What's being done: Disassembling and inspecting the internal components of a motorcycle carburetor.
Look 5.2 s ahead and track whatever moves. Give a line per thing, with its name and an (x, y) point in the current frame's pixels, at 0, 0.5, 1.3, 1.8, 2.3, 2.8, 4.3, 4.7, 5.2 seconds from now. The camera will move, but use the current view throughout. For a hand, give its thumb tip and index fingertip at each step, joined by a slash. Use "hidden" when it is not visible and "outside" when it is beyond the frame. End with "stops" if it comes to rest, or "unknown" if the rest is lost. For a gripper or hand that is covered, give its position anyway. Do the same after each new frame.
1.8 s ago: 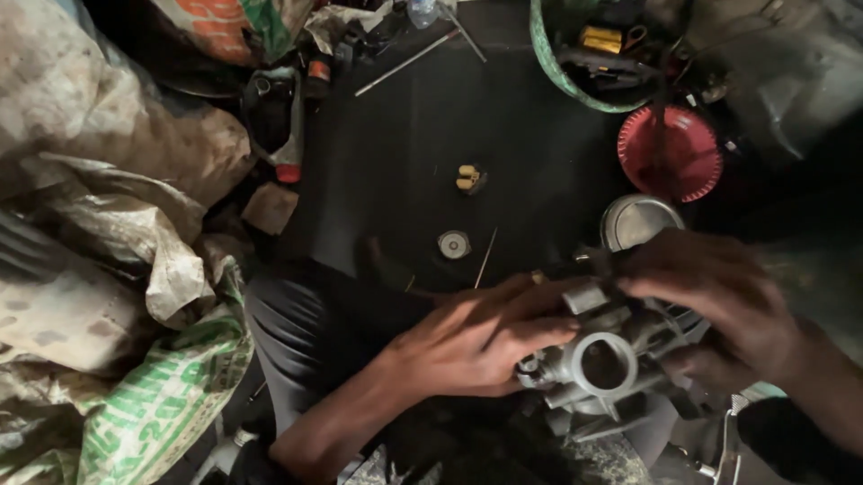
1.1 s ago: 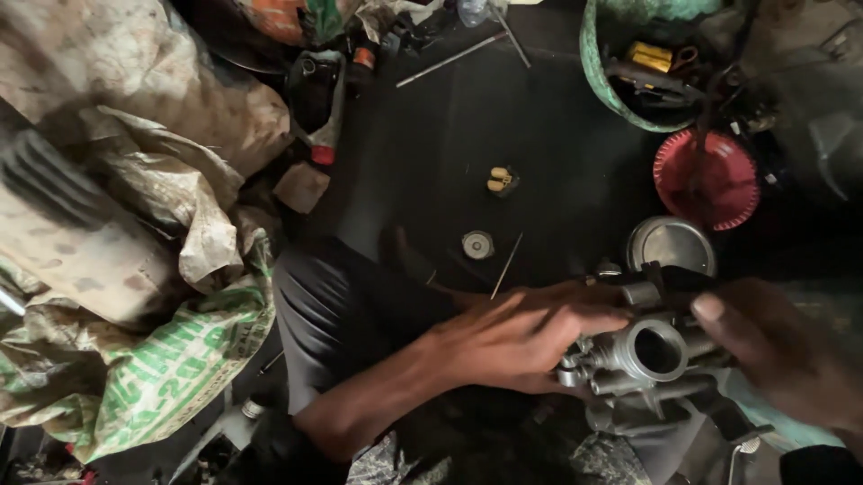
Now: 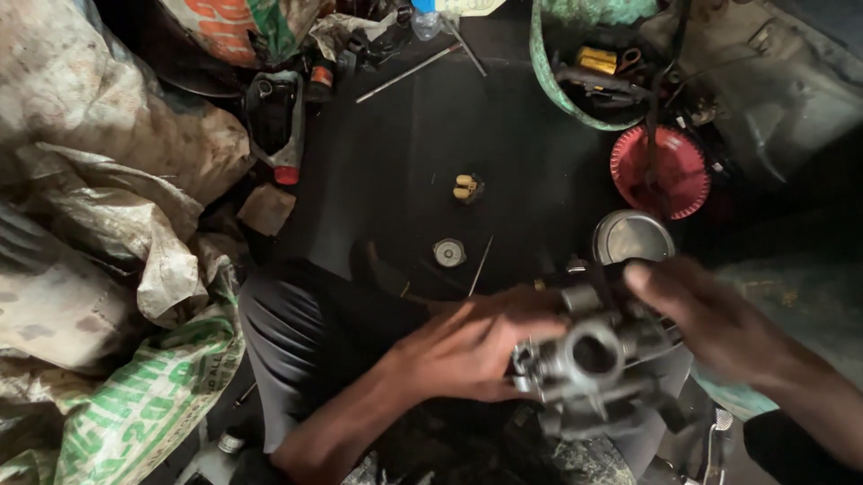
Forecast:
metal carburetor body: (593, 364) (590, 356) (625, 373) (623, 381) (620, 379) (611, 362) (544, 306) (508, 277) (500, 285)
left hand: (555, 393)/(560, 314) (547, 405)/(547, 301) (559, 417)/(588, 330) (569, 446)/(587, 328) (552, 363)/(594, 340) (552, 356)/(586, 324) (521, 343)/(518, 258) (500, 304)/(479, 238) (484, 328)/(470, 242)
right hand: (643, 278)/(615, 291) (652, 357)/(619, 279) (701, 303)/(662, 274) (685, 375)/(652, 303) (669, 272)/(658, 292) (645, 345)/(611, 287) (576, 257)/(588, 292) (568, 213)/(552, 240) (542, 270)/(536, 230)

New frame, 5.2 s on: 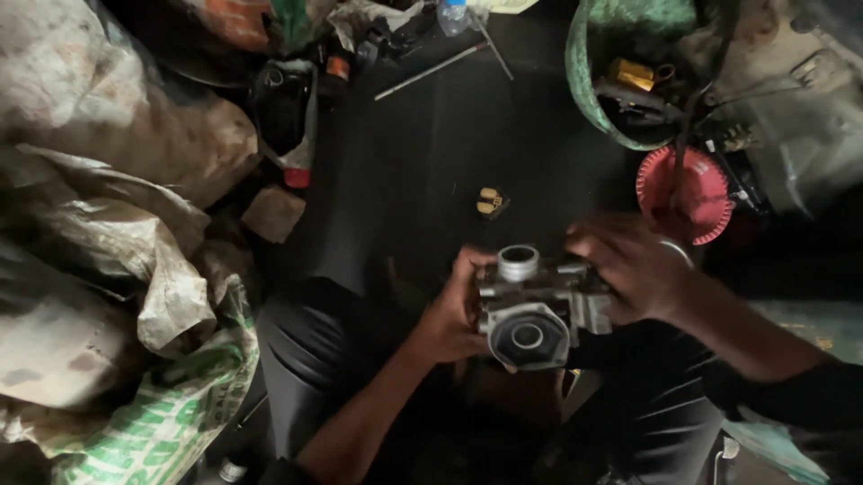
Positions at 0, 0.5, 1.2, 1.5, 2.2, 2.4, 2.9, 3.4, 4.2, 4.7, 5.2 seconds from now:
metal carburetor body: (531, 310) (559, 333) (560, 334) (563, 329) (558, 333) (558, 339) (563, 338) (562, 353) (508, 283) (491, 249) (416, 211)
left hand: (518, 361)/(502, 263) (536, 367)/(548, 288) (551, 364)/(535, 293) (523, 353)/(538, 309) (542, 371)/(527, 292) (542, 369)/(546, 304) (512, 341)/(524, 323) (519, 372)/(535, 331) (503, 332)/(472, 243) (501, 279)/(458, 207) (412, 225)/(396, 189)
right hand: (574, 293)/(569, 249) (601, 302)/(591, 287) (610, 319)/(593, 269) (597, 268)/(592, 284) (594, 322)/(583, 270) (588, 320)/(583, 275) (637, 265)/(612, 275) (601, 360)/(591, 296) (596, 282)/(584, 275) (521, 278)/(532, 244) (519, 263)/(520, 242)

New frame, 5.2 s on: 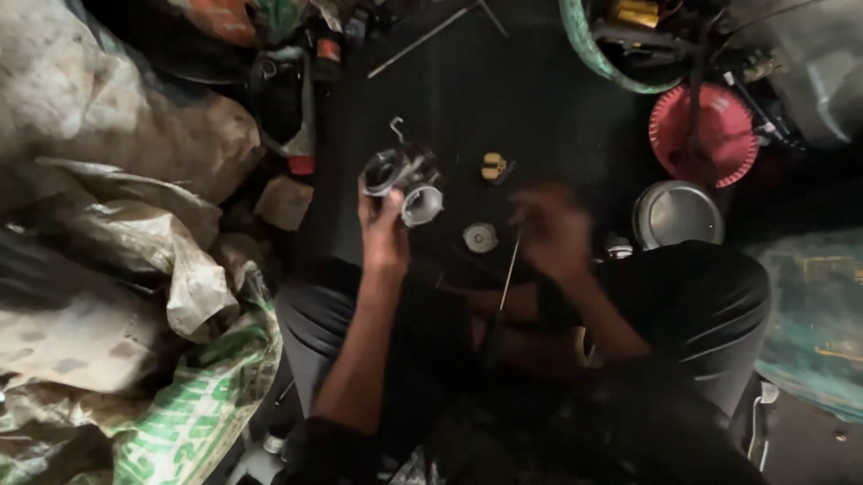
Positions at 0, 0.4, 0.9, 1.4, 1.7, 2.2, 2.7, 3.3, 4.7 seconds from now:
metal carburetor body: (402, 181) (407, 189) (413, 191) (412, 192) (403, 186) (396, 182) (421, 194) (441, 206) (456, 203)
round metal carburetor cap: (480, 238) (483, 245) (532, 275) (612, 449) (650, 245) (609, 219) hidden hidden (514, 215)
left hand: (397, 193)/(381, 162) (415, 203)/(393, 169) (422, 205)/(402, 168) (422, 211)/(398, 170) (413, 201)/(388, 166) (406, 203)/(380, 167) (448, 221)/(408, 175) (474, 232)/(423, 177) (484, 232)/(436, 176)
right hand: (515, 221)/(514, 200) (475, 252)/(488, 231) (546, 298)/(537, 235) (654, 355)/(632, 263) (743, 241)/(678, 200) (613, 195)/(615, 197) (495, 276)/(501, 270) (539, 221)/(543, 211) (481, 214)/(486, 189)

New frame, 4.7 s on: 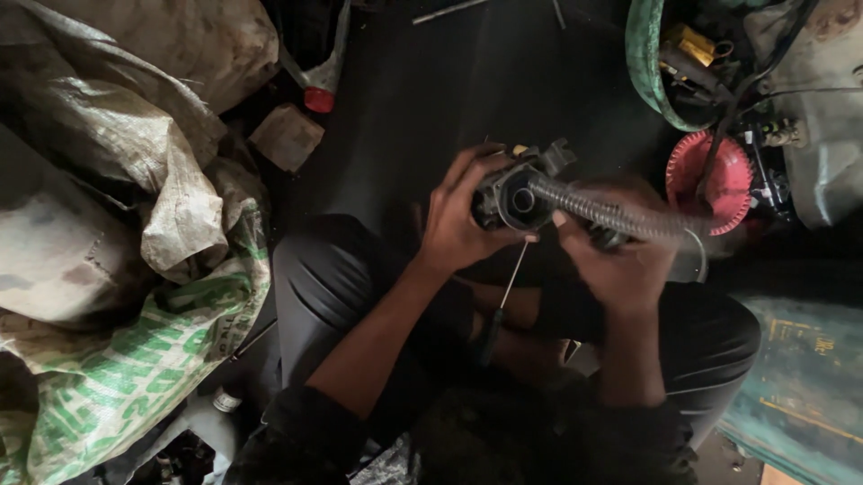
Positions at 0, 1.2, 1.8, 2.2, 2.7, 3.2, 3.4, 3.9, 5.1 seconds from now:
metal carburetor body: (520, 193) (512, 189) (504, 163) (494, 144) (511, 153) (531, 187) stops
round metal carburetor cap: (610, 234) hidden hidden hidden hidden (643, 222) (639, 230) (622, 232) (618, 217)
long coil spring: (614, 214) (457, 17) (457, 17) (456, 16) outside (632, 171) (616, 177) (572, 178) (570, 187)
left hand: (537, 233)/(512, 156) (533, 225)/(502, 154) (530, 190)/(481, 134) (522, 166)/(473, 117) (536, 185)/(495, 116) (550, 223)/(530, 149) (549, 228)/(526, 156) (551, 227)/(527, 154) (552, 222)/(529, 150)

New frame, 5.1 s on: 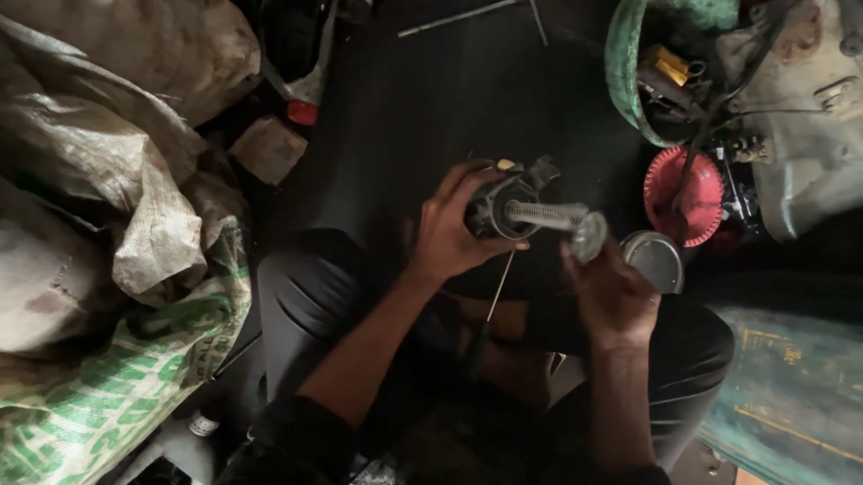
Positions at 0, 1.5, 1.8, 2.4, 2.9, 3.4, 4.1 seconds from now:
round metal carburetor cap: (589, 237) (656, 214) (627, 210) (617, 203) (596, 206) (560, 208) (556, 201)
long coil spring: (547, 216) (589, 200) (573, 204) (528, 212) (508, 217) (485, 217) (467, 210)
right hand: (632, 264)/(618, 234) (680, 247)/(677, 183) (625, 249)/(639, 179) (646, 228)/(637, 173) (582, 245)/(607, 182) (536, 246)/(564, 185) (548, 238)/(565, 181)

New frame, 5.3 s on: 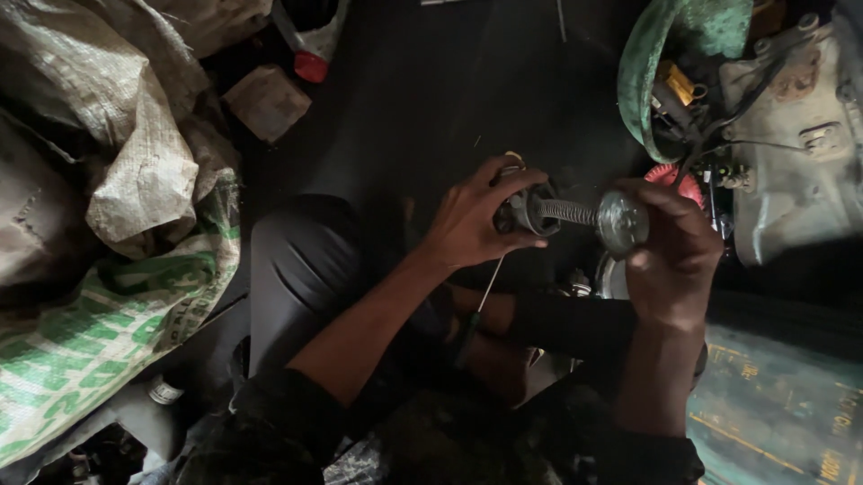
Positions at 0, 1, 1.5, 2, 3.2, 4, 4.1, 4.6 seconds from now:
round metal carburetor cap: (622, 222) (595, 212) (601, 207) (610, 204) (598, 218) (591, 210) (591, 212) (577, 206)
long coil spring: (569, 212) (559, 207) (565, 213) (574, 188) (563, 219) (558, 209) (560, 212) (547, 207)
right hand: (632, 258)/(644, 192) (573, 242)/(601, 187) (580, 234)/(610, 179) (585, 233)/(622, 180) (589, 247)/(602, 189) (578, 237)/(601, 184) (574, 238)/(595, 183) (561, 236)/(575, 180)

